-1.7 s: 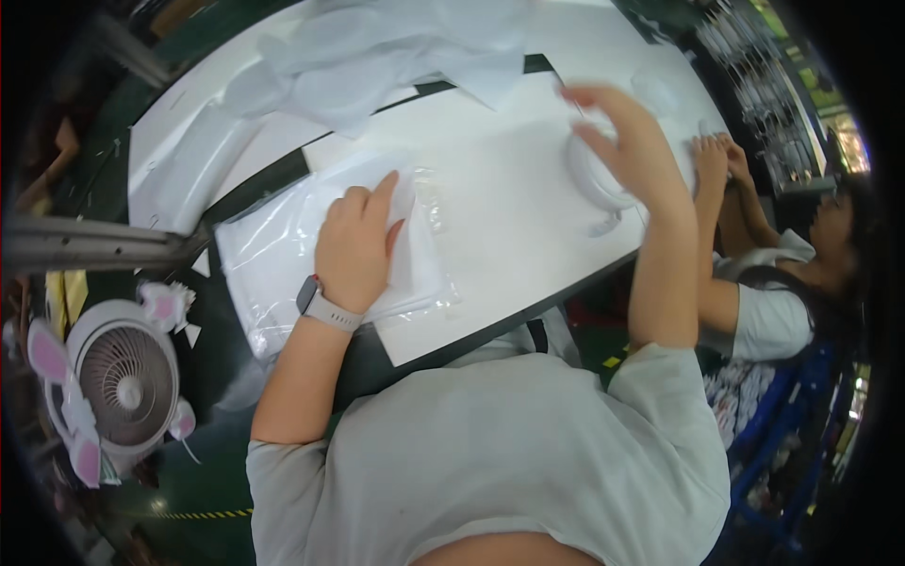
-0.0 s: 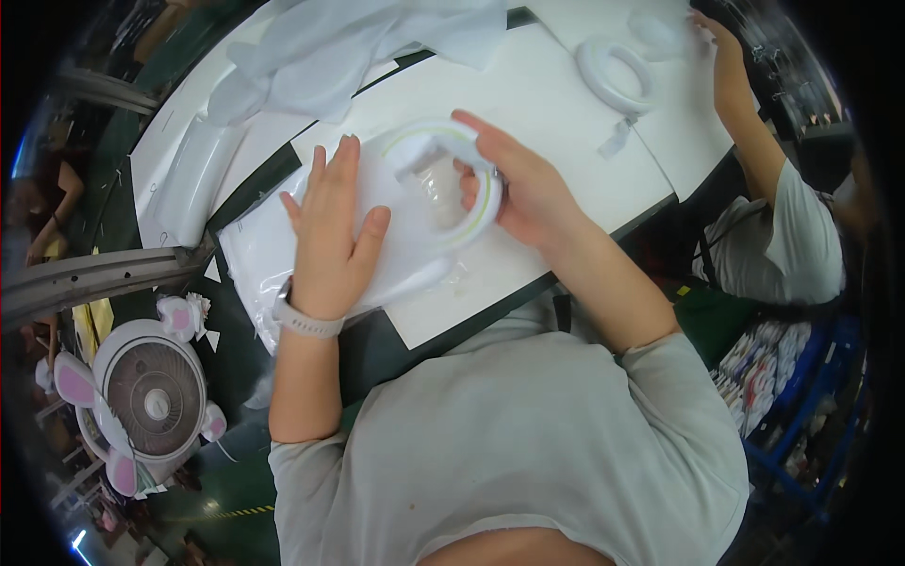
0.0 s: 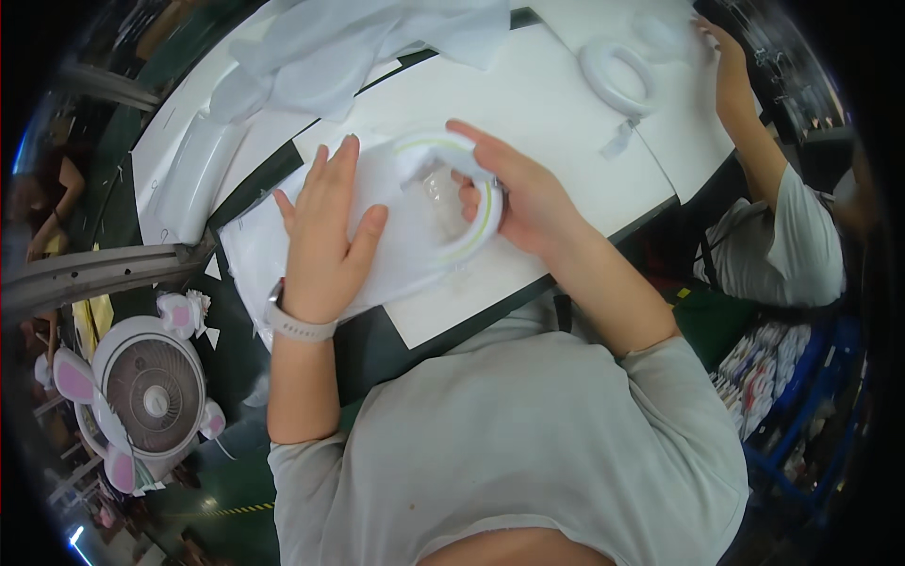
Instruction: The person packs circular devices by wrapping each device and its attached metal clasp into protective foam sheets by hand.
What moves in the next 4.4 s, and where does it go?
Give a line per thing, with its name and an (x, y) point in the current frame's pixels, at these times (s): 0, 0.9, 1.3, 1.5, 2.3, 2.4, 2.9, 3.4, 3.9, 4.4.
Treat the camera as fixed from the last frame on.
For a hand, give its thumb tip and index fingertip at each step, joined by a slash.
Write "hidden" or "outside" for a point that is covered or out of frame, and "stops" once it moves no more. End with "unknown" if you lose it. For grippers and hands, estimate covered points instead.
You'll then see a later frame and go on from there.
white ring device with metal clasp: (441, 195) (432, 203) (411, 214) (415, 212) (406, 210) (409, 215) (411, 227) hidden hidden hidden
white foam wrapping sheet: (376, 233) (431, 253) (412, 249) (416, 246) (410, 250) (413, 254) (442, 248) (250, 37) (317, 62) (317, 62)
left hand: (382, 212)/(356, 149) (441, 210)/(439, 161) (306, 178)/(334, 151) (315, 179)/(343, 156) (292, 174)/(326, 146) (295, 176)/(330, 149) (398, 252)/(383, 152) (360, 182)/(347, 160) (399, 203)/(399, 178) (422, 219)/(395, 160)
right hand: (482, 144)/(452, 129) (453, 177)/(431, 127) (498, 245)/(506, 213) (507, 229)/(516, 220) (504, 238)/(507, 222) (506, 234)/(514, 225) (442, 171)/(441, 167) unknown

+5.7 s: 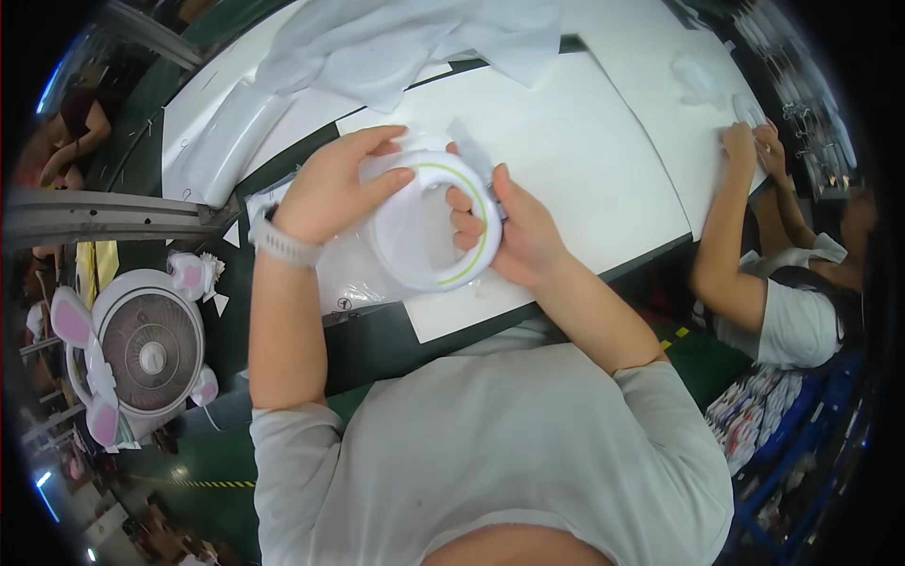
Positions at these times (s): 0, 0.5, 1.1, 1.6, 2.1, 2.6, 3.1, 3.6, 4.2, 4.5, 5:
white ring device with metal clasp: (436, 221) (491, 242) (478, 232) (508, 261) (417, 128) (365, 65) stops
white foam wrapping sheet: (385, 233) (471, 239) (472, 256) (508, 246) (339, 34) (367, 51) (380, 52) stops
left hand: (410, 183)/(406, 140) (500, 272)/(518, 206) (436, 213)/(451, 191) (493, 278)/(502, 240) (405, 184)/(412, 180) (439, 199)/(446, 169) (452, 205)/(441, 155) (436, 201)/(437, 157) (443, 206)/(440, 160) unknown
right hand: (511, 158)/(451, 153) (504, 258)/(482, 145) (542, 259)/(554, 229) (524, 282)/(540, 264) outside (357, 13)/outside (554, 149)/(541, 129) (553, 161)/(543, 157) (549, 167)/(538, 164) (550, 166)/(542, 163) (533, 176)/(526, 169)

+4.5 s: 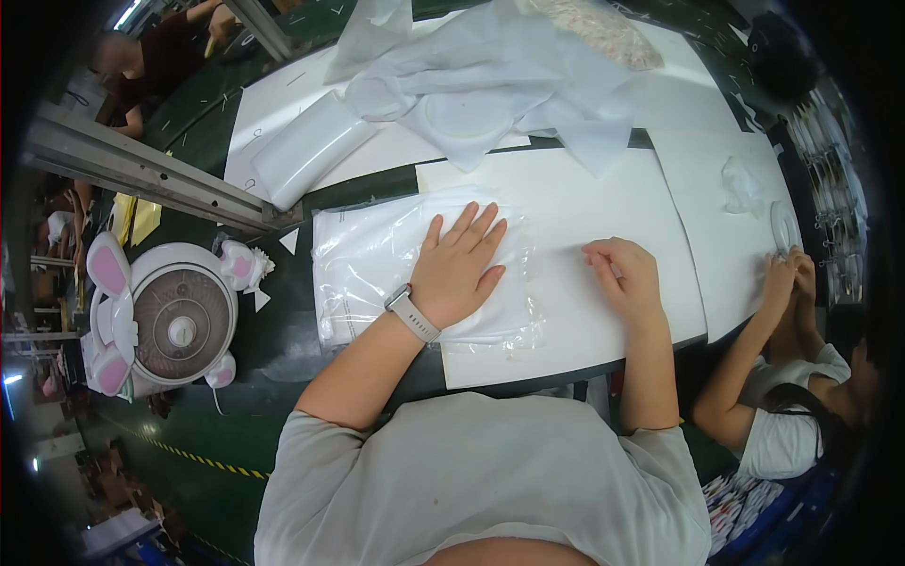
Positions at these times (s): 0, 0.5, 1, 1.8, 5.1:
right hand: (598, 255)/(591, 251) (581, 261)/(576, 253) stops

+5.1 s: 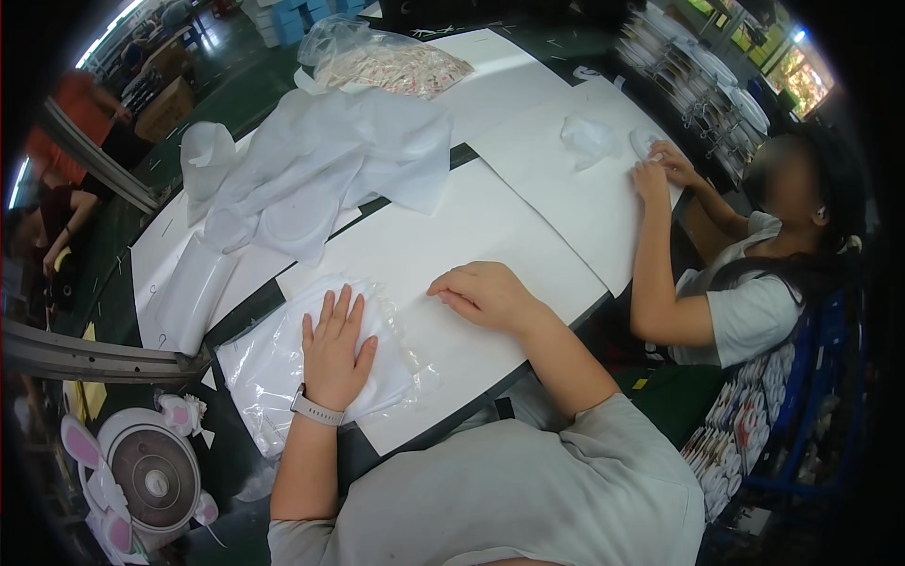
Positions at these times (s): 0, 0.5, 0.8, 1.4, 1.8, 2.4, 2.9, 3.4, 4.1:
white ring device with metal clasp: (648, 144) (648, 144) (648, 144) (648, 144) (530, 209) (454, 250) (420, 305) (408, 274) (424, 277)
right hand: (444, 297)/(438, 293) (444, 296)/(438, 294) (444, 297)/(436, 293) (539, 256)/(521, 239) (537, 253)/(525, 233) (523, 230)/(488, 233) (477, 270)/(449, 259) (464, 238)/(437, 228) (482, 239)/(452, 230)

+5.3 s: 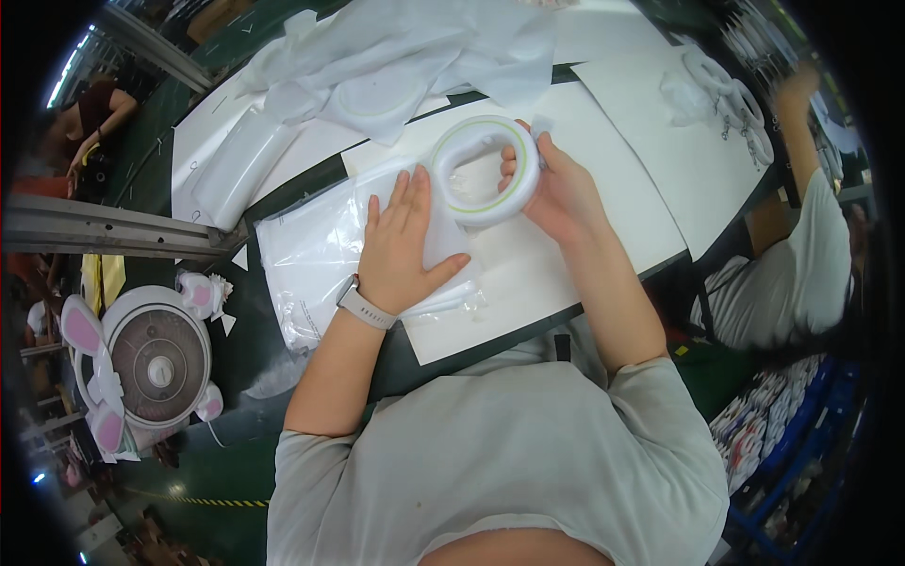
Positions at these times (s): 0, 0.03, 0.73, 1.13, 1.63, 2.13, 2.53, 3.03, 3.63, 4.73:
white ring device with metal clasp: (484, 171) (482, 172) (442, 248) (447, 263) (439, 280) (453, 251) (450, 248) (438, 260) (405, 262) (405, 215)
white foam wrapping sheet: (379, 245) (379, 245) (392, 248) (413, 277) (432, 283) (449, 278) (446, 273) (433, 256) (411, 265) (409, 210)
left hand: (462, 259)/(421, 172) (462, 259)/(420, 171) (453, 249)/(429, 168) (455, 292)/(472, 206) (462, 326)/(459, 260) (439, 279)/(414, 227) (431, 268)/(412, 218) (440, 293)/(451, 262) (347, 268)/(368, 197) (332, 207)/(326, 183)
right hand: (542, 135)/(511, 125) (540, 136)/(509, 127) (498, 194)/(456, 189) (476, 265)/(448, 234) (457, 299)/(448, 270) (500, 284)/(499, 233) (516, 265)/(520, 254) (470, 260)/(470, 255) (484, 242)/(502, 262) (454, 237)/(459, 187)

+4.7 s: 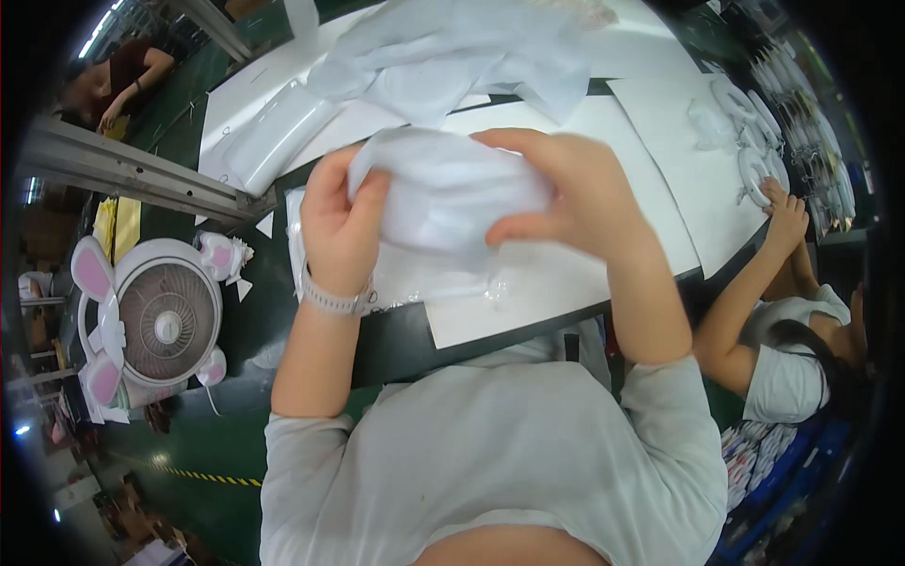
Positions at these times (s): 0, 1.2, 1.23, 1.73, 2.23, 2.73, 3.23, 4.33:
white ring device with metal clasp: (445, 195) (418, 86) stops
white foam wrapping sheet: (445, 195) (425, 73) stops
white foam wrapping sheet: (417, 269) (451, 194) (447, 197) (460, 221) (445, 223) (434, 223) (457, 220) (472, 227)
left hand: (378, 176)/(375, 153) (475, 244)/(497, 219) (469, 246)/(498, 222) (447, 310)/(462, 263) (431, 266)/(447, 223) (420, 285)/(450, 231) (469, 244)/(471, 192) (463, 248)/(466, 198)
right hand: (493, 221)/(504, 173) (450, 69)/(454, 42) (451, 107)/(448, 67) (520, 217)/(520, 212) (499, 214)/(498, 219) (487, 226)/(487, 172) (492, 219)/(495, 166) (506, 215)/(497, 201)

